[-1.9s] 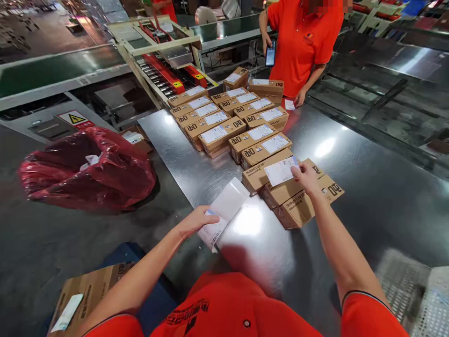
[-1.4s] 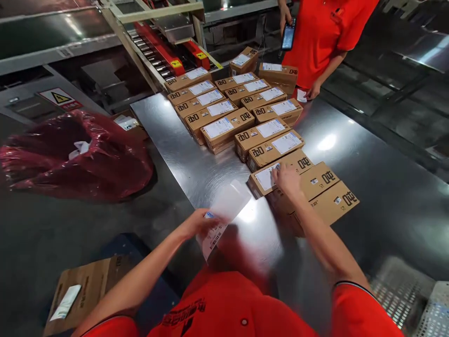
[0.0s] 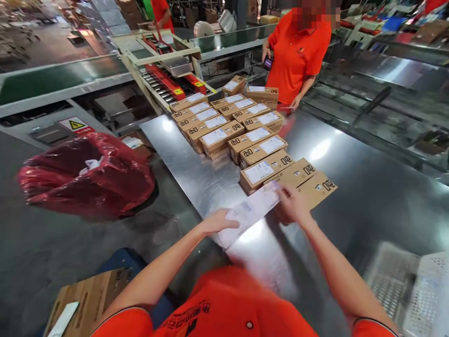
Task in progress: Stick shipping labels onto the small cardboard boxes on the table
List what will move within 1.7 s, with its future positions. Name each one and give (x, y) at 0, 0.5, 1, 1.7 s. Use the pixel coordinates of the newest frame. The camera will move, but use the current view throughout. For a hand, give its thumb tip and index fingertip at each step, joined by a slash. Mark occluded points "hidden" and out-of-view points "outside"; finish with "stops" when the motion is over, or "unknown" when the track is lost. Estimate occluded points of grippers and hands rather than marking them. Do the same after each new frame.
white label backing strip: (239, 220) (236, 209) (240, 206) (248, 227)
white shipping label: (265, 198) (282, 182) stops
white shipping label: hidden (243, 202) (247, 197) (320, 196)
left hand: (239, 226)/(240, 221) (233, 215)/(233, 216) (242, 214)/(241, 214) (253, 222)/(246, 227)
right hand: (280, 190)/(280, 194) (288, 180)/(300, 173) (256, 190)/(253, 188) (325, 195)/(330, 199)

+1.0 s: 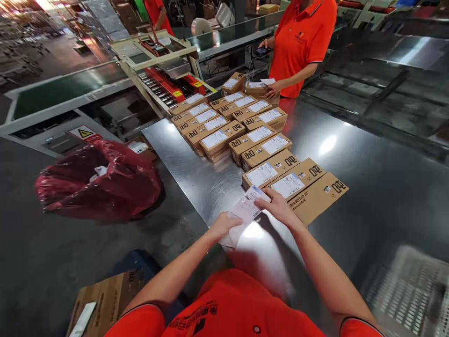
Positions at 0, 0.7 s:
white label backing strip: (242, 213) (252, 236)
white shipping label: (249, 204) (329, 201)
left hand: (244, 223)/(244, 221) (256, 231)/(250, 236)
right hand: (258, 197)/(256, 194) (335, 201)/(341, 204)

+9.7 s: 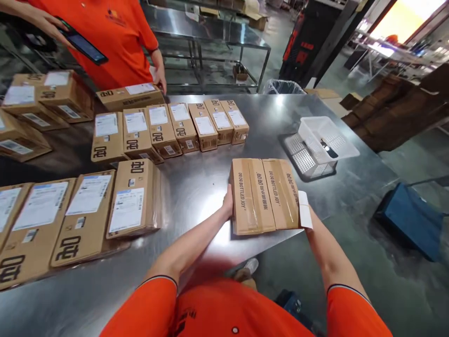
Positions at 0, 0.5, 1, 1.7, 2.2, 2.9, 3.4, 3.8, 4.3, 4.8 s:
small cardboard box: hidden (278, 173) (283, 170) (294, 167) (293, 162) (293, 163) (294, 166) (268, 179) (237, 196) (237, 197)
small cardboard box: hidden (304, 167) (308, 165) (329, 167) (332, 163) (332, 164) (332, 166) (286, 176) (260, 189) (261, 189)
strip of shipping labels: hidden (320, 176) (319, 190) (317, 208) stops

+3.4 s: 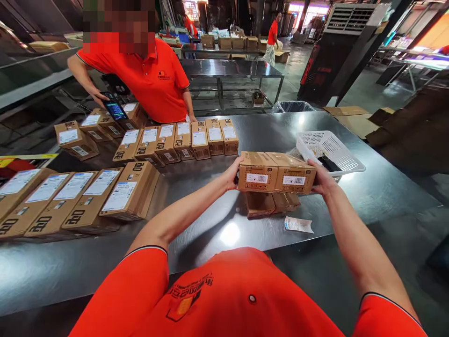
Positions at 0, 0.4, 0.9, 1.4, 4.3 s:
small cardboard box: (257, 173) (228, 184) (198, 196) (198, 198) (217, 181)
small cardboard box: (295, 175) (241, 180) (225, 194) (225, 194) (235, 185)
small cardboard box: (259, 203) (259, 203) (259, 203) (259, 203) (257, 167)
small cardboard box: (286, 200) (286, 200) (286, 200) (286, 200) (293, 170)
right hand: (306, 163)/(298, 168) (255, 190)/(256, 176) (227, 219)/(228, 202) (226, 221)/(230, 201) (315, 168)/(314, 170)

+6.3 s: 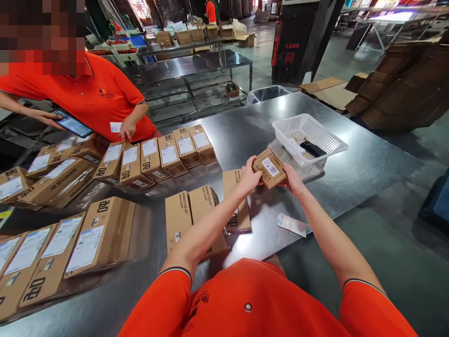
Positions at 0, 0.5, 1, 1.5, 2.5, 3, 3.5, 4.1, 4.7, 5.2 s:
small cardboard box: (237, 201) (228, 202) (238, 192) stops
small cardboard box: (269, 168) (250, 195) (251, 187) (259, 183) stops
strip of shipping labels: (292, 225) (292, 225) (292, 225) (280, 224) (224, 207) (221, 219) (208, 247) (189, 272) (194, 263) (172, 297)
right hand: (283, 164)/(276, 164) (266, 202)/(260, 202) (261, 196)/(261, 189) (281, 226)/(287, 230) (302, 143)/(307, 138) (226, 213)/(233, 213) (193, 233)/(208, 227) (206, 269)/(209, 265) (208, 265)/(214, 261) (221, 279)/(227, 272)

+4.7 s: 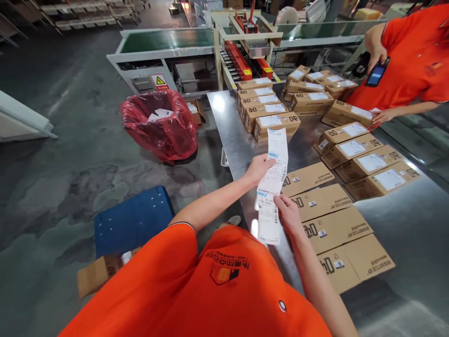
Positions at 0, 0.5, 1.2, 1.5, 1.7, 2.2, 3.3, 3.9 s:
strip of shipping labels: (272, 185) (257, 174) (268, 201) (281, 193) (265, 197) (259, 192) (271, 209) (272, 235)
white shipping label: hidden hidden (272, 197) (318, 186) (316, 177) (307, 176) (308, 181) (308, 181)
white shipping label: hidden hidden hidden hidden hidden (275, 183) (282, 200) (332, 214)
left hand: (277, 162)/(277, 163) (268, 158)/(268, 159) (278, 199)/(271, 196) (280, 197)/(278, 195) (283, 188)/(280, 188) (267, 187)/(259, 194) unknown
right hand: (274, 197)/(271, 201) (262, 207)/(261, 212) (280, 197)/(277, 200) (332, 177)/(331, 183) (327, 169)/(334, 171) (313, 167)/(320, 164) (292, 197)/(289, 196) (358, 215)/(353, 217)

